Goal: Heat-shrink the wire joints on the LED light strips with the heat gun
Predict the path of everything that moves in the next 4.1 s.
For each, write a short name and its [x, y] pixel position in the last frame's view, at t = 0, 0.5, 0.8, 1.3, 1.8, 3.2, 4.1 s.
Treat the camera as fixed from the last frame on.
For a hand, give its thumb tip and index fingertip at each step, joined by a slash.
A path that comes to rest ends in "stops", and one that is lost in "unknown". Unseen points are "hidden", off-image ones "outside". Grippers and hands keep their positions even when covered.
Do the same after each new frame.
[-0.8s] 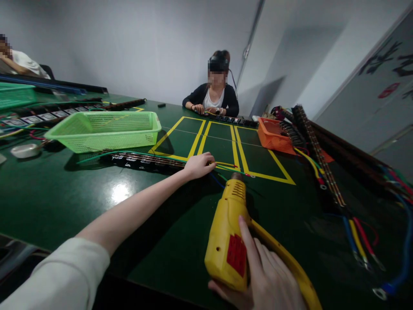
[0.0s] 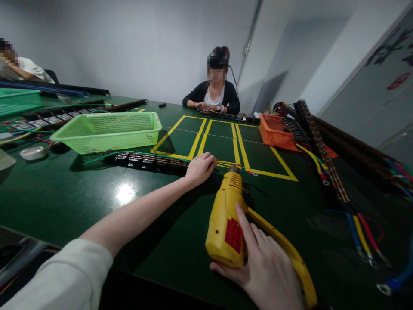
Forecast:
yellow heat gun: [227, 219] [231, 220] [213, 214] [226, 219] [237, 221] [238, 223] [213, 217]
right hand: [212, 262]/[238, 205] [216, 258]/[243, 205] [198, 255]/[224, 200] [210, 260]/[238, 205] [220, 256]/[251, 206] [223, 257]/[253, 208] [196, 258]/[225, 201]

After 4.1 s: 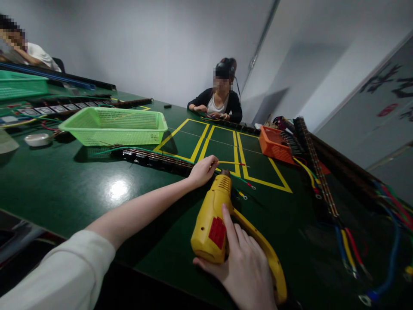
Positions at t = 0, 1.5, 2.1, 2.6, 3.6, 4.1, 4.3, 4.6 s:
yellow heat gun: [214, 219] [224, 221] [227, 220] [217, 216] [248, 228] [210, 221] [211, 221] [228, 225]
right hand: [195, 257]/[226, 205] [207, 255]/[238, 207] [208, 249]/[241, 206] [199, 250]/[231, 202] [227, 256]/[265, 219] [190, 262]/[224, 208] [192, 266]/[224, 209] [209, 264]/[241, 215]

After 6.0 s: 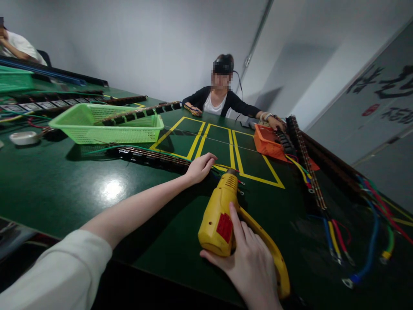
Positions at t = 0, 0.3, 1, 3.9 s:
yellow heat gun: [219, 214] [220, 214] [208, 211] [186, 225]
black LED strip with long green wire: [161, 160] [160, 161] [160, 160] [302, 135]
right hand: [201, 251]/[233, 203] [201, 249]/[233, 202] [192, 249]/[225, 200] [318, 147]/[346, 151]

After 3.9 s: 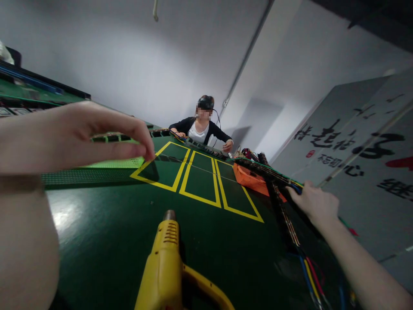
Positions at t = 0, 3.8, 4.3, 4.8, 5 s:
yellow heat gun: [163, 276] hidden hidden [207, 263] [193, 269]
black LED strip with long green wire: [274, 175] [257, 180] stops
black LED strip with short colored wires: [132, 136] [146, 186] [152, 182] [150, 185] [146, 186]

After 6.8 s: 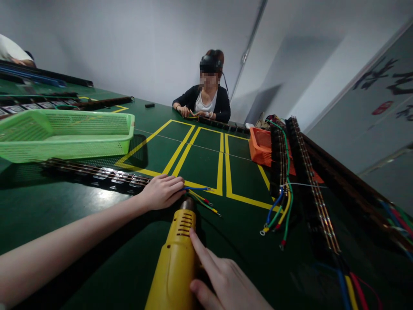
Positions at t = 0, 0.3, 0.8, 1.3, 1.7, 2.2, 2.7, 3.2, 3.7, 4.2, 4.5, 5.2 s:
yellow heat gun: [174, 267] [175, 264] [174, 271] [167, 278] [168, 274] [185, 266] [207, 266] [185, 287] [170, 294] [173, 278] [191, 281] [202, 285]
black LED strip with short colored wires: [119, 178] [116, 177] [117, 177] [114, 177] [112, 177] [111, 177] [110, 177] [111, 177] [109, 177] stops
left hand: [184, 191]/[182, 189] [180, 194]/[180, 191] [183, 191]/[183, 188] [185, 191]/[191, 179] [183, 191]/[187, 179] [181, 190]/[185, 185] [182, 190]/[184, 186] [183, 188]/[188, 183] [183, 189]/[189, 186] stops
right hand: [190, 283]/[190, 232] [187, 284]/[189, 232] [192, 280]/[190, 230] [188, 258]/[186, 217] [190, 249]/[189, 212] [211, 245]/[203, 211] [230, 251]/[224, 215] [205, 245]/[207, 218] [175, 236]/[199, 206] [184, 226]/[196, 199] [203, 227]/[210, 202] [213, 232]/[217, 206]

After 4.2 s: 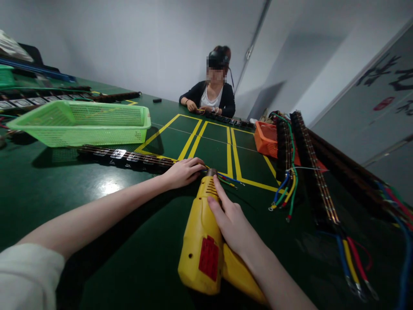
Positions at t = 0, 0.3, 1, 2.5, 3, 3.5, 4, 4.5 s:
yellow heat gun: [203, 234] [217, 237] [226, 241] [235, 236] [212, 235] [197, 229] [229, 235] [229, 236]
right hand: [211, 194]/[215, 177] [226, 196]/[228, 180] [234, 200]/[234, 183] [245, 197]/[244, 183] [220, 194]/[222, 178] [208, 191]/[211, 174] [238, 195]/[241, 181] [237, 195]/[238, 183]

